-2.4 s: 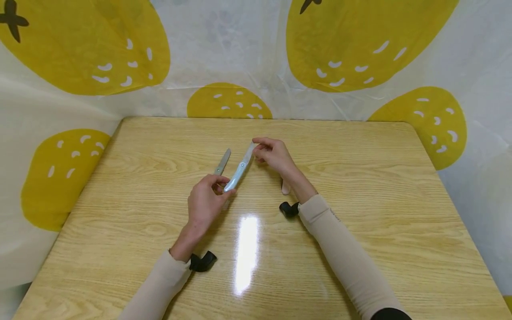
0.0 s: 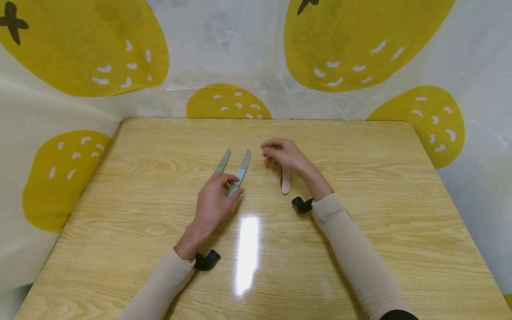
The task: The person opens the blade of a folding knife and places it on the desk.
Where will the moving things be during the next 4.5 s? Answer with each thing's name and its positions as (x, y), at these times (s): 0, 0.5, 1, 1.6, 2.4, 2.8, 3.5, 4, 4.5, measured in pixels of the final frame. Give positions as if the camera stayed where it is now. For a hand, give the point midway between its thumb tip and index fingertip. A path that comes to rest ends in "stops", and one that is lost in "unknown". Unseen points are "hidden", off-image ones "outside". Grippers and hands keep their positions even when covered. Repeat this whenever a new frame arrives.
pink folding knife: (286, 180) (286, 180) (286, 180) (286, 180) (283, 178) (283, 176) (274, 168) (266, 173) (261, 176)
left hand: (246, 187) (261, 188) (274, 189) (281, 190) (284, 190) (282, 189) (270, 175) (262, 167) (259, 166)
right hand: (267, 148) (280, 148) (292, 150) (293, 158) (291, 165) (294, 163) (290, 160) (279, 168) (270, 170)

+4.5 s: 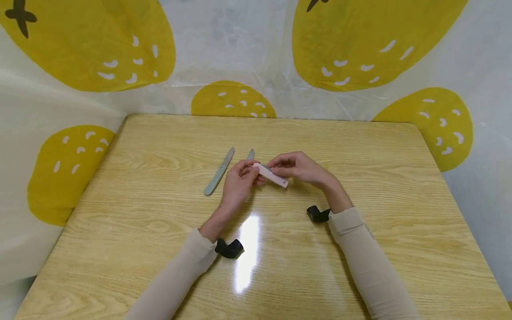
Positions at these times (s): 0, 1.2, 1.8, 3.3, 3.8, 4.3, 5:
pink folding knife: (271, 175) (266, 177) (269, 179) (268, 175) (268, 170) (267, 167) (267, 165)
left hand: (264, 165) (261, 165) (266, 169) (260, 176) stops
right hand: (275, 169) (277, 167) (275, 162) (289, 153) (292, 152) stops

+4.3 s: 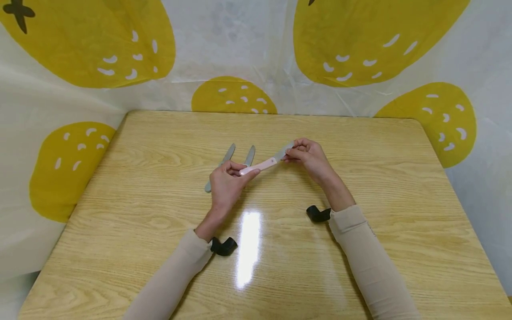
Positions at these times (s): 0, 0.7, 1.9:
left hand: (257, 170) (260, 172) (274, 187)

